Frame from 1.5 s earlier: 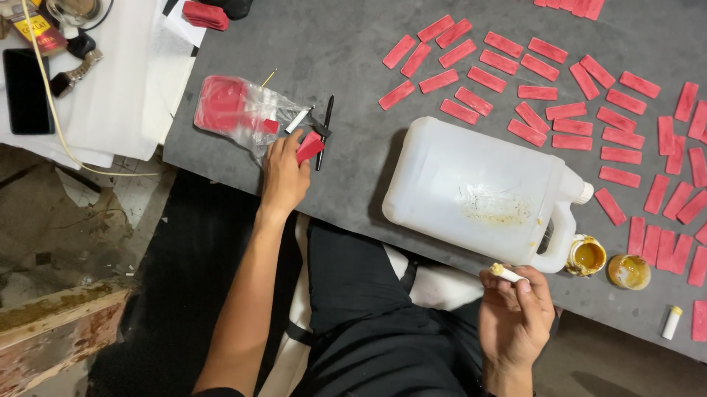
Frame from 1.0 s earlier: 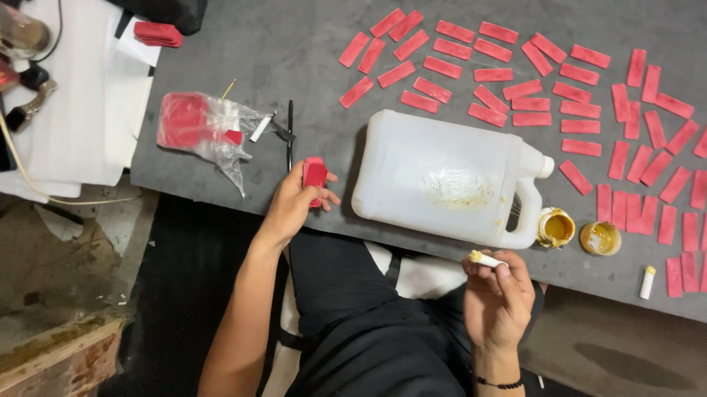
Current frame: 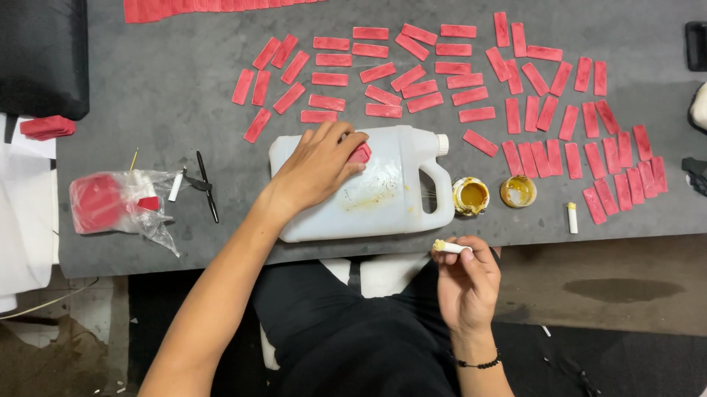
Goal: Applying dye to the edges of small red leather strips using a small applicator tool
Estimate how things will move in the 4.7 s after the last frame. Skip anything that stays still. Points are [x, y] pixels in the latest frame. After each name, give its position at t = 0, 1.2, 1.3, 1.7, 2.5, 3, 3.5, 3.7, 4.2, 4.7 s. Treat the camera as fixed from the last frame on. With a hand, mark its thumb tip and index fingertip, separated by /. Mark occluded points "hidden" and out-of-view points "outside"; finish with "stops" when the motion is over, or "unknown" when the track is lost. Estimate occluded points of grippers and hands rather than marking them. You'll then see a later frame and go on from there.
white applicator stick: [451, 247] [497, 215] [496, 208] [484, 189] [538, 217] [425, 196] [371, 192] [383, 187] [352, 200] [355, 201]
left hand: [360, 168]/[364, 141] [362, 197]/[367, 187] [363, 201]/[370, 193] [352, 192]/[359, 180] [355, 197]/[357, 187] [329, 187]/[336, 180] [325, 187]/[334, 182] [323, 187]/[333, 182] [321, 184]/[331, 181] [319, 183]/[329, 182]
right hand: [465, 253]/[459, 245] [506, 223]/[510, 216] [504, 210]/[505, 205] [487, 189]/[486, 185] [550, 219]/[550, 214] [435, 198]/[433, 189] [379, 195]/[376, 192] [391, 190]/[387, 187] [360, 202]/[356, 200] [363, 199]/[359, 199]

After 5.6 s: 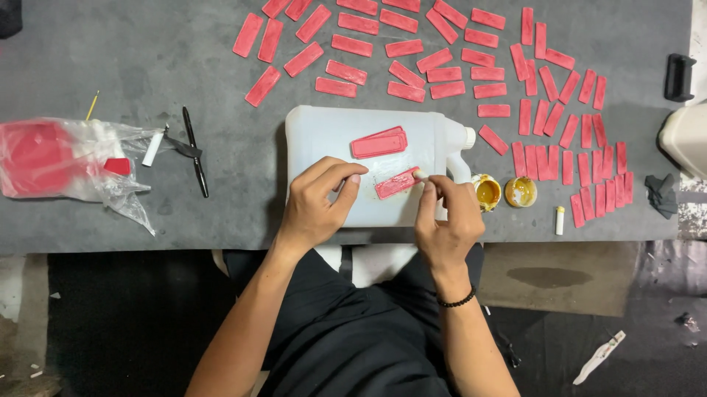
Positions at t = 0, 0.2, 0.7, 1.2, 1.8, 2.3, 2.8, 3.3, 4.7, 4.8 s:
white applicator stick: [424, 178] [406, 179] [417, 177] [412, 174] [400, 191] [424, 182] [429, 184] [410, 188] [404, 184] [388, 190]
right hand: [435, 181]/[430, 179] [414, 183]/[409, 180] [426, 182]/[421, 180] [420, 178]/[415, 176] [409, 196]/[403, 195] [431, 187]/[425, 186] [439, 184]/[434, 184] [422, 188]/[417, 186] [411, 188]/[406, 185] [394, 192]/[388, 188]

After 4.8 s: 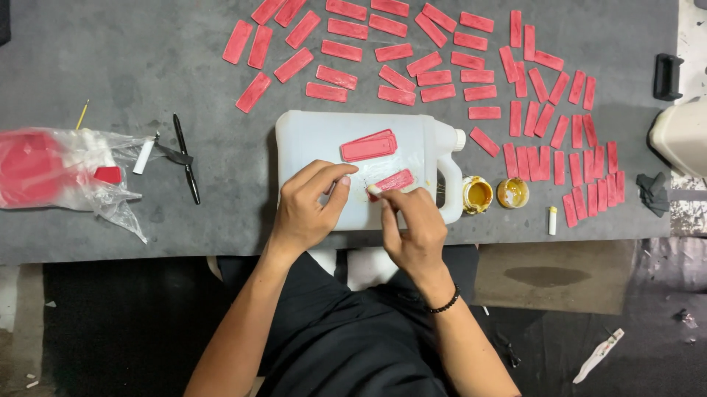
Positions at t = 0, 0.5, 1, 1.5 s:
white applicator stick: [378, 193] [414, 173] [383, 204] [404, 229]
left hand: [344, 175]/[356, 169] [343, 176]/[356, 168] [350, 179]/[362, 172] [363, 199]/[371, 192]
right hand: [384, 196]/[378, 191] [424, 177]/[419, 175] [389, 211]/[381, 209] [414, 236]/[411, 232]

